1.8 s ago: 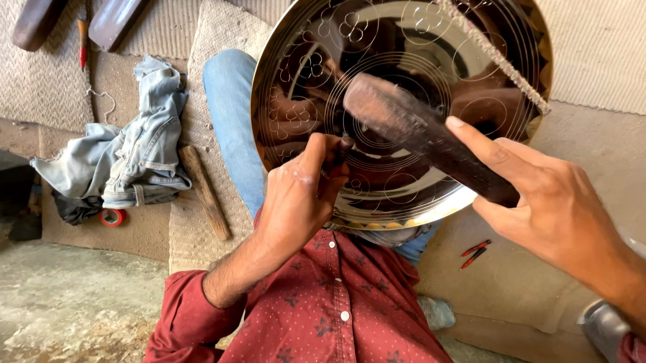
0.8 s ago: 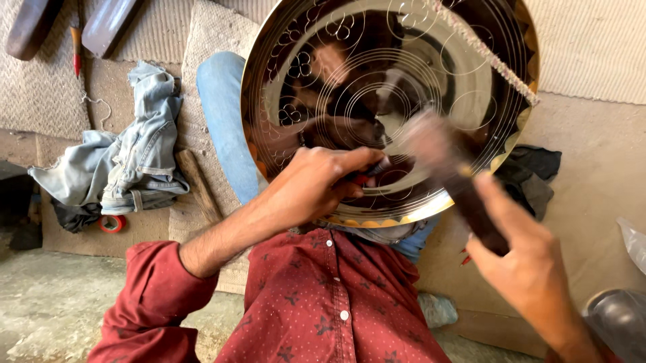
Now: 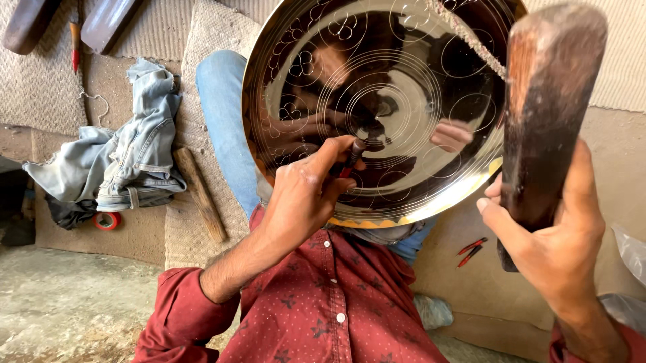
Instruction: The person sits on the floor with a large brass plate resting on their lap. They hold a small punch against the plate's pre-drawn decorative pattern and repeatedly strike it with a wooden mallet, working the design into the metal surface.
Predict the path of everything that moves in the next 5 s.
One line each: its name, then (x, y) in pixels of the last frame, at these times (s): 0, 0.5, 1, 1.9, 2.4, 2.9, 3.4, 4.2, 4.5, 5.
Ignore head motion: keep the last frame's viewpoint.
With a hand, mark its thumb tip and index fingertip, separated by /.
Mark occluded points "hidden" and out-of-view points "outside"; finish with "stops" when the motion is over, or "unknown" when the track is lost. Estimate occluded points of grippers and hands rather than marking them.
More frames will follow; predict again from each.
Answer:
dark wooden mallet: (543, 131) (420, 123) (415, 125) (470, 111) (458, 142) (452, 220) (477, 263) (522, 186) (423, 193) (430, 212)
small metal punch with red grip: (350, 162) (338, 157) (324, 164) (344, 164) (357, 166) (384, 194) (382, 216) (346, 155) (352, 166) (361, 174)
left hand: (349, 181)/(351, 140) (341, 176)/(334, 149) (340, 174)/(313, 148) (351, 179)/(344, 143) (359, 183)/(358, 146) (373, 205)/(407, 182) (369, 221)/(410, 217) (342, 178)/(348, 132) (345, 182)/(364, 143) (351, 188)/(383, 156)
right hand: (484, 202)/(538, 131) (478, 181)/(443, 113) (485, 170)/(436, 104) (504, 175)/(505, 90) (485, 209)/(479, 131) (457, 262)/(479, 212) (424, 266)/(454, 252) (454, 240)/(537, 184) (435, 248)/(453, 182) (430, 263)/(463, 206)

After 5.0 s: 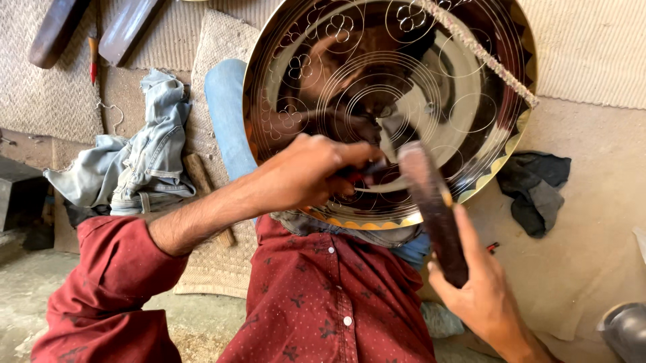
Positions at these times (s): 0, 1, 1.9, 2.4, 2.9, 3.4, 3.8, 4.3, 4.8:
dark wooden mallet: (434, 214) (436, 189) (524, 175) (416, 156) (405, 98) (401, 138) (431, 150) (488, 189) (449, 248)
small metal punch with red grip: (361, 174) (354, 162) (336, 168) (327, 172) (323, 176) (328, 177) (350, 171) (389, 188) (393, 220)
left hand: (352, 189)/(384, 156) (349, 179)/(370, 142) (351, 183)/(329, 147) (342, 181)/(315, 153) (343, 181)/(308, 166) (348, 184)/(312, 168) (361, 185)/(344, 150) (381, 205)/(405, 167) (385, 223)/(425, 214)
right hand: (434, 267)/(467, 208) (446, 245)/(472, 188) (485, 221)/(532, 183) (497, 196)/(445, 133) (500, 131)/(429, 69) (488, 174)/(420, 110) (506, 189)/(455, 120) (488, 245)/(502, 183) (440, 266)/(472, 253)

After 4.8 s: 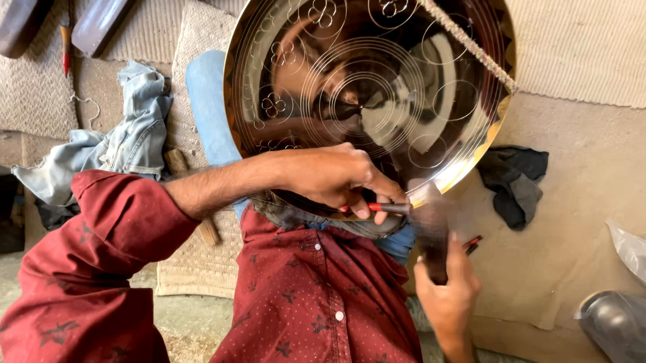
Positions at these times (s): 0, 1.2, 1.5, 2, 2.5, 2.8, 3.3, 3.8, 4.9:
dark wooden mallet: (432, 237) (468, 117) (450, 169) (449, 238) (435, 242) (492, 279) (492, 249) (466, 187) (458, 92)
small metal punch with red grip: (376, 208) (360, 158) (378, 171) (383, 212) (385, 213) (386, 210) (387, 200) (354, 156) (347, 153)
left hand: (369, 211)/(408, 201) (363, 177)/(362, 131) (372, 189)/(394, 148) (366, 216)/(417, 209) (370, 225)/(419, 221) (373, 218)/(422, 218) (372, 210)/(420, 196) (357, 173)/(353, 135) (359, 166)/(343, 136)
right hand: (423, 255)/(454, 241) (479, 196)/(496, 143) (471, 224)/(481, 164) (426, 258)/(457, 246) (419, 266)/(455, 254) (434, 265)/(491, 265) (437, 257)/(498, 243) (462, 223)/(497, 195) (488, 175)/(507, 87)

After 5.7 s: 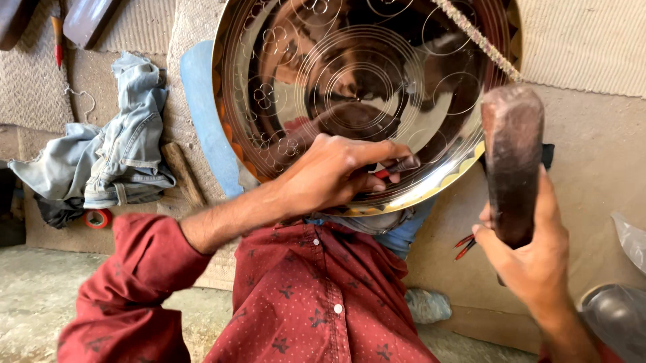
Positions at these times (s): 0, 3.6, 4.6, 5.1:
dark wooden mallet: (513, 171) (525, 188) (560, 194) (473, 186)
small metal punch with red grip: (389, 170) hidden (392, 150) (395, 164)
left hand: (379, 184)/(408, 148) outside (384, 165)/(422, 125) (383, 177)/(430, 150)
right hand: (481, 229)/(517, 164) (443, 185)/(504, 171) (469, 220)/(529, 214) (457, 217)/(493, 190)

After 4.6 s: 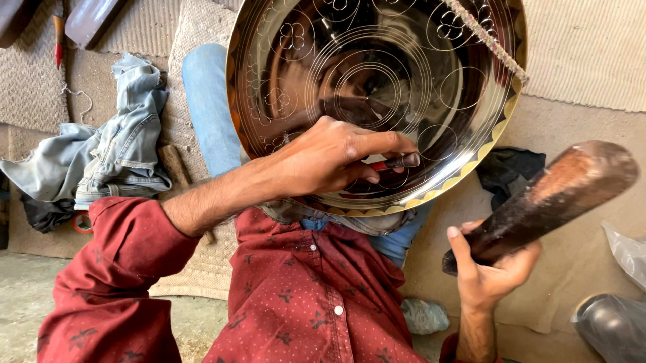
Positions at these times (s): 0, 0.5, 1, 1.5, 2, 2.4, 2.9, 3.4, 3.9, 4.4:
dark wooden mallet: (540, 207) (461, 198) (484, 182) (453, 96) (430, 105) (417, 136) (460, 111) (461, 190) (442, 241) (464, 228)
small metal punch with red grip: (387, 164) (389, 177) (379, 165) (335, 144) (336, 143) (342, 150) (362, 146) (390, 178) (383, 214) (396, 182)
left hand: (378, 177)/(413, 142) (378, 189)/(421, 164) (366, 171)/(402, 143) (340, 155)/(331, 122) (347, 155)/(328, 123) (350, 156)/(335, 123) (359, 158)/(367, 122) (382, 187)/(418, 163) (365, 215)/(415, 229) (381, 192)/(435, 178)
right hand: (458, 230)/(512, 225) (447, 227)/(479, 202) (454, 222)/(512, 164) (483, 162)/(491, 85) (511, 159)/(470, 90) (483, 173)/(454, 96) (488, 184)/(496, 94) (464, 226)/(491, 183) (427, 240)/(453, 231) (431, 232)/(491, 224)

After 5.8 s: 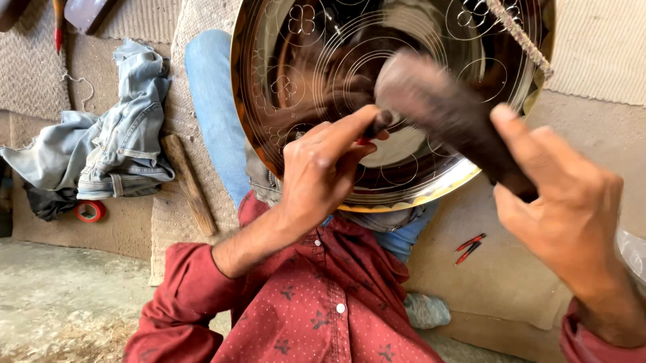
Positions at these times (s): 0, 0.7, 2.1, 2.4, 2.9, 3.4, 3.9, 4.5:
dark wooden mallet: (454, 121) (430, 122) (515, 138) (467, 180) (467, 189) (499, 109) (466, 125) (471, 200)
small metal punch with red grip: (369, 134) (341, 139) (391, 147) (401, 164) (397, 154) (351, 132) (376, 139) (405, 175)
left hand: (363, 144)/(378, 111) (351, 141)/(331, 115) (380, 158)/(409, 127) (384, 170)/(431, 152) (389, 152)/(426, 130) (362, 146)/(347, 107) (370, 150)/(382, 109) (396, 180)/(445, 160)
right hand: (509, 183)/(511, 120) (527, 165)/(463, 87) (501, 197)/(562, 137) (471, 223)/(508, 192) (450, 222)/(500, 188) (508, 173)/(566, 124) (519, 185)/(501, 111) (465, 239)/(505, 208)

